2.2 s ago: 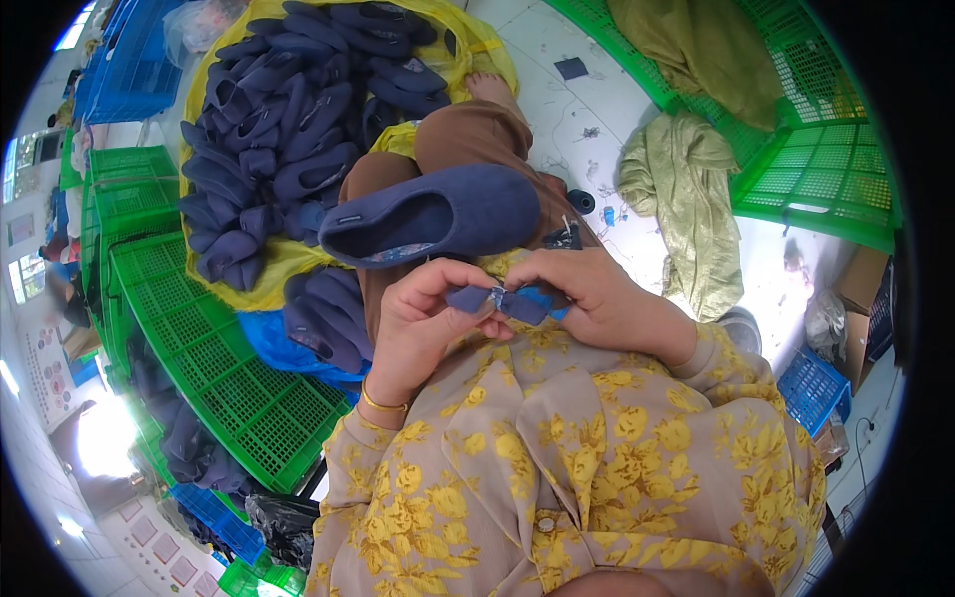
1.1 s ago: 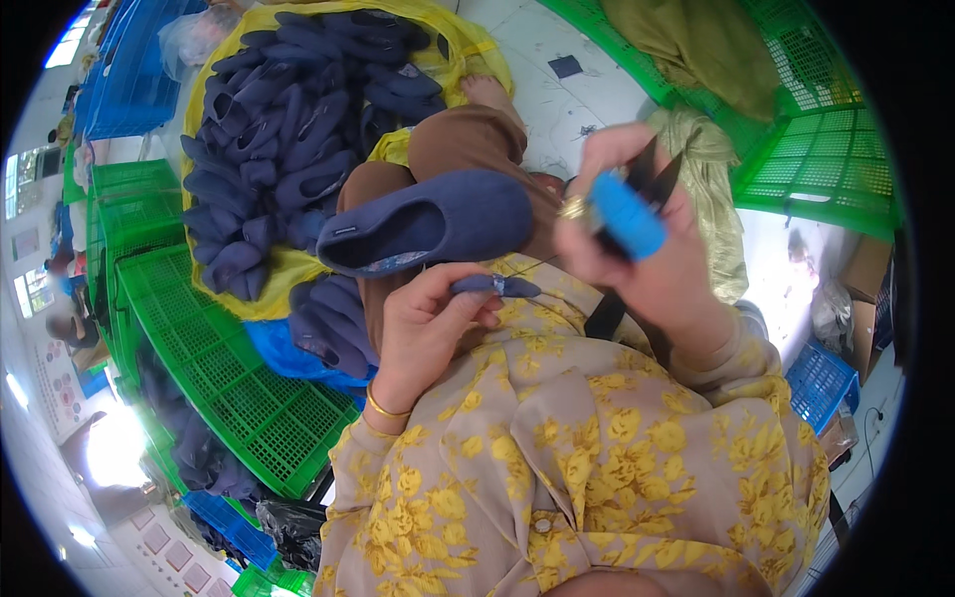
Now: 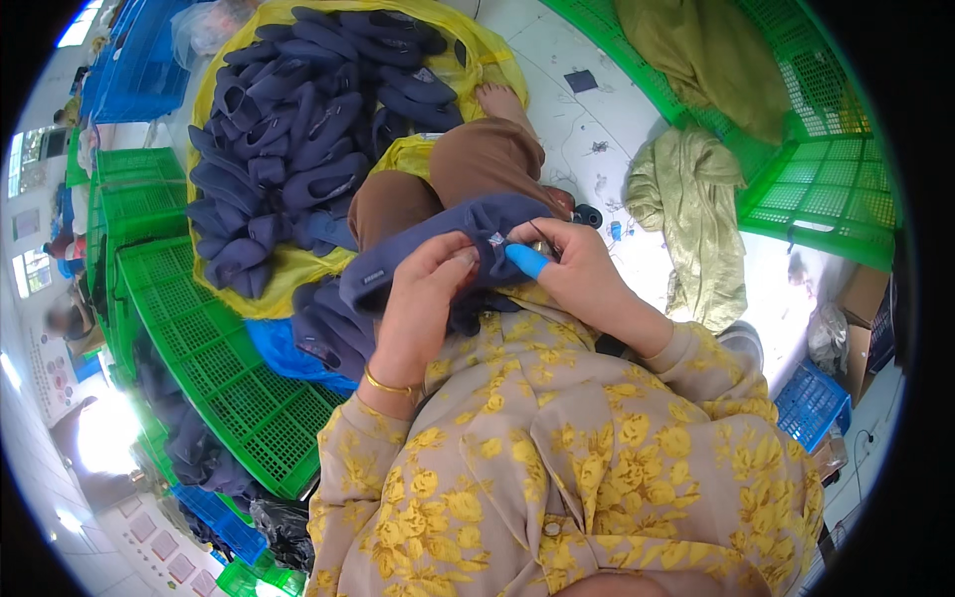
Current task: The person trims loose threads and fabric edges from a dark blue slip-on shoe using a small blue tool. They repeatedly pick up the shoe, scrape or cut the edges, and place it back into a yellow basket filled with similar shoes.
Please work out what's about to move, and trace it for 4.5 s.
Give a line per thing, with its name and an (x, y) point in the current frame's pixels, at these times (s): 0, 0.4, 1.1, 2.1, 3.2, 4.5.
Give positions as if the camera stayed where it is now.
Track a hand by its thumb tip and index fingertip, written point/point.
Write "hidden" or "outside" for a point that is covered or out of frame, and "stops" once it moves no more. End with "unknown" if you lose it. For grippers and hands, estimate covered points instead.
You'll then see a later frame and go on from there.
dark blue fabric bow with gem: (494, 242) (498, 252) (499, 260) (487, 269) (480, 268) (479, 273)
black thread snips: hidden hidden hidden hidden (519, 284) (652, 130)
left hand: (469, 254)/(477, 241) (471, 264)/(478, 257) (494, 252)/(489, 268) (481, 262)/(486, 261) (471, 274)/(480, 255) (485, 270)/(489, 273)
right hand: (518, 254)/(514, 247) (521, 265)/(524, 260) (511, 269)/(531, 270) (530, 286)/(521, 274) (522, 293)/(504, 267) (648, 110)/(625, 105)

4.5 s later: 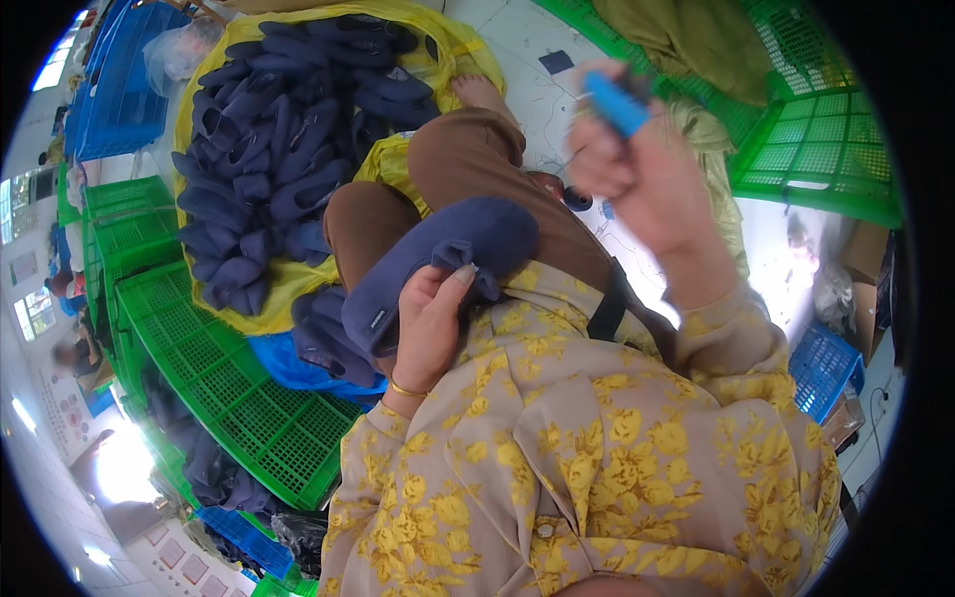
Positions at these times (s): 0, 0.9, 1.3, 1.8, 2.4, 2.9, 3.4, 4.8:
dark blue fabric bow with gem: (466, 267) (471, 273) (472, 267) (490, 261) (494, 259) (500, 255) (487, 244) (467, 258)
black thread snips: (624, 99) (518, 283) (505, 290) (510, 287) (517, 264) (529, 240) (500, 247) (436, 182)
sewing needle with thread: hidden (485, 271) hidden hidden hidden hidden hidden (376, 208)
left hand: (470, 264)/(476, 266) (468, 277)/(480, 256) (477, 276)/(480, 263) (490, 275)/(478, 280) (479, 268)/(478, 268) (479, 258)/(492, 258) (478, 258)/(489, 256) (477, 281)/(460, 287)
right hand: (617, 79)/(592, 76) (529, 277)/(501, 264) (523, 288)/(516, 277) (528, 290)/(521, 279) (531, 257)/(512, 248) (542, 234)/(504, 238) (500, 254)/(491, 205) (390, 222)/(384, 220)

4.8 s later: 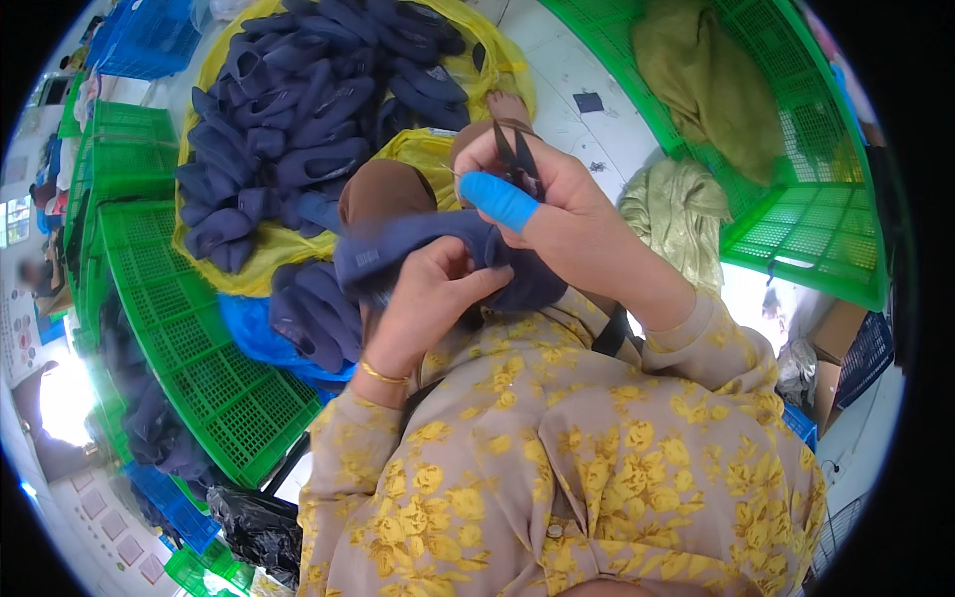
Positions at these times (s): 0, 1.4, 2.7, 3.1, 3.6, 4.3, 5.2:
dark blue slip-on shoe: (445, 251) (419, 241) (419, 240) (427, 240) (428, 242) (421, 235) (419, 244)
dark blue fabric bow with gem: (494, 254) (431, 330) (430, 331) (434, 330) (435, 331) (427, 336) (444, 328)
black thread snips: (519, 167) hidden hidden hidden hidden (442, 343) (470, 226)
sewing needle with thread: (455, 175) (443, 320) hidden hidden (439, 324) hidden hidden
left hand: (499, 277)/(481, 280) (427, 339)/(416, 324) (428, 341)/(418, 326) (430, 341)/(421, 326) (429, 341)/(422, 326) (426, 341)/(425, 323) (430, 333)/(428, 320)
right hand: (466, 191)/(458, 187) (484, 311)/(454, 309) (478, 314)/(441, 317) (482, 317)/(444, 319) (470, 322)/(445, 321) (461, 322)/(435, 319) (445, 255)/(433, 249)

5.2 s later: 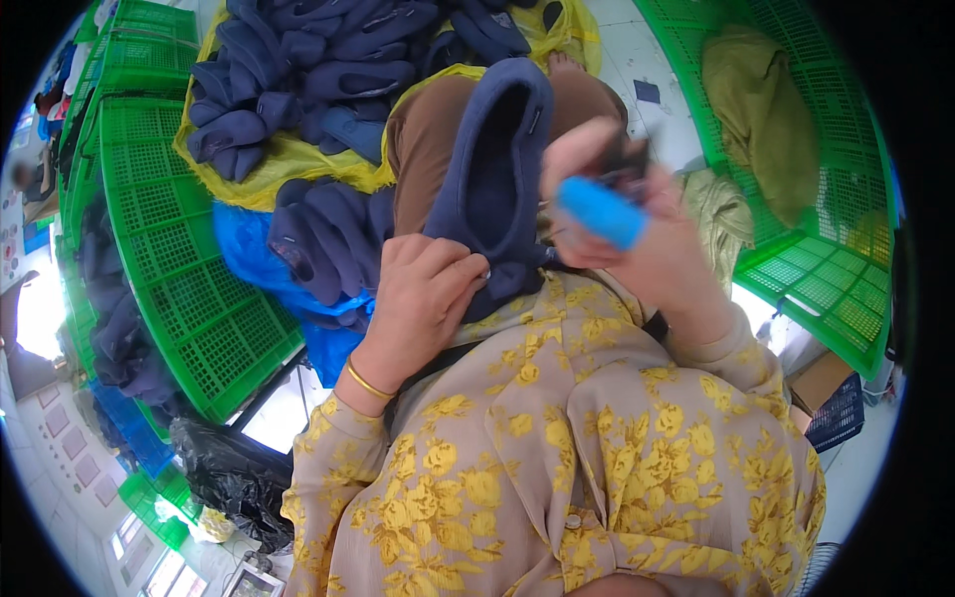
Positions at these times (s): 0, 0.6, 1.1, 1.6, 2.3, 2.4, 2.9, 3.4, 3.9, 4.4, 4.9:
dark blue fabric bow with gem: (497, 279) (490, 275) (485, 269) (484, 273) (472, 274) (471, 275) (486, 273) stops
black thread snips: (622, 172) hidden hidden hidden (484, 270) (477, 271) (510, 198) (550, 255) (519, 280) (500, 286) (521, 286)
left hand: (478, 282)/(483, 266) (476, 283)/(479, 271) (473, 282)/(479, 268) (466, 286)/(472, 273) (461, 292)/(466, 282) (460, 294)/(466, 283) (465, 292)/(474, 276) (471, 287)/(471, 278) (466, 295)/(471, 283) (469, 298)/(474, 288) (462, 299)/(465, 286)
right hand: (582, 194)/(566, 184) (529, 276)/(519, 272) (508, 264)/(508, 257) (511, 266)/(499, 260) (495, 263)/(466, 240) (495, 265)/(464, 248) (457, 212)/(450, 203) (535, 256)/(513, 245) (543, 281)/(512, 270) (518, 285)/(516, 282) (529, 290)/(504, 274)

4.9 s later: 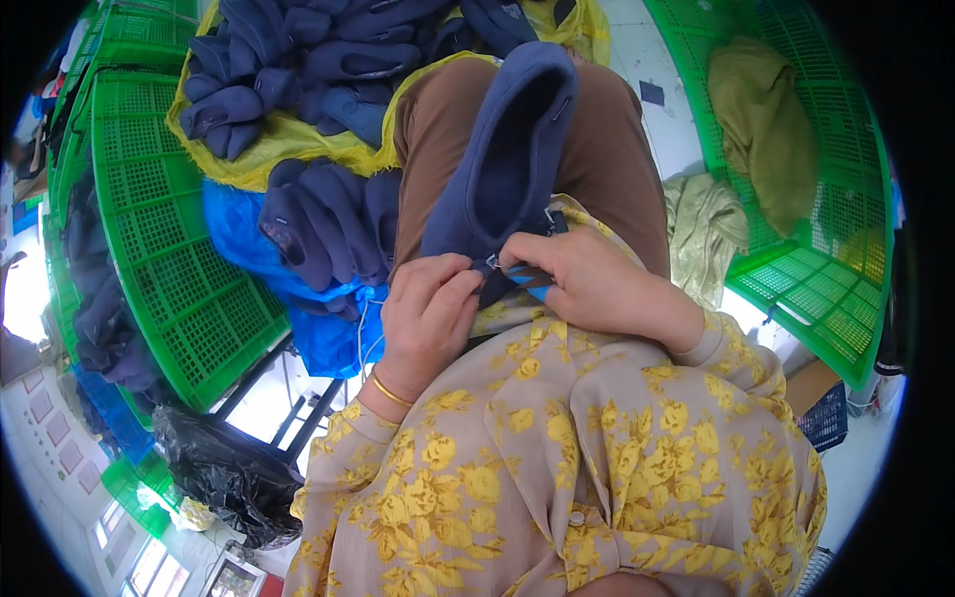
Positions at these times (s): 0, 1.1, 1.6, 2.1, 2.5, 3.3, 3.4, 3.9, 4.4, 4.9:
dark blue slip-on shoe: (497, 167) (500, 168) (515, 133) (499, 152) (508, 162) (525, 167) (532, 173) (543, 186) (557, 191) (556, 197)
dark blue fabric bow with gem: (492, 264) (494, 269) (498, 266) (483, 237) (564, 169) (547, 141) (561, 153) (572, 156) (577, 159) (578, 166)
black thread snips: (530, 279) (524, 270) (521, 229) (600, 201) (686, 216) (682, 275) (690, 287) (665, 259) (687, 266) (663, 293)
sewing needle with thread: (498, 264) hidden hidden (533, 185) hidden hidden hidden hidden hidden hidden
left hand: (468, 290)/(474, 277) (474, 292)/(486, 280) (479, 289)/(492, 277) (447, 226)/(464, 208) (544, 188)/(529, 189) (547, 120)/(552, 120) (557, 132)/(561, 130) (573, 128)/(568, 134) (584, 132)/(571, 132) (583, 140)/(574, 140)
right hand: (537, 283)/(513, 266) (520, 275)/(487, 250) (496, 222)/(481, 208) (554, 209)/(544, 192) (650, 207)/(644, 199) (653, 270)/(645, 247) (663, 278)/(656, 256) (635, 238)/(664, 254) (641, 231)/(682, 250) (627, 282)/(659, 281)

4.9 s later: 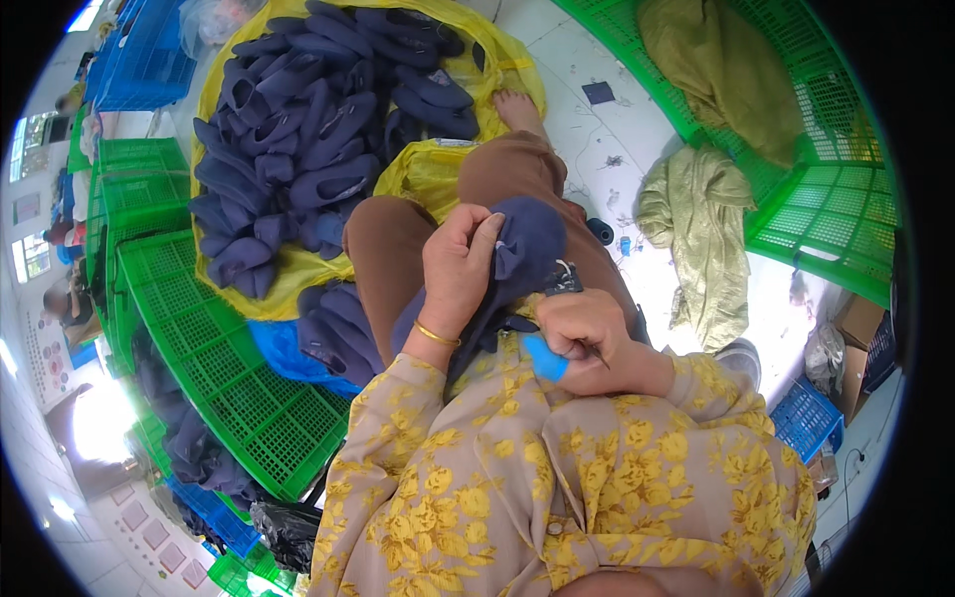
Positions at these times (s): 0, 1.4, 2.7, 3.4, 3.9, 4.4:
black thread snips: (588, 351) (550, 291) (539, 276) hidden hidden (512, 248)
left hand: (496, 221)/(490, 224) (492, 261)/(493, 250) (494, 252)/(501, 252) (491, 245)/(502, 249) (496, 246)/(506, 248) (502, 253)/(505, 252)
right hand: (550, 352)/(577, 343) (549, 300)/(536, 285) (546, 285)/(522, 263) (540, 287)/(529, 262) (522, 278)/(526, 247) (529, 257)/(521, 239)

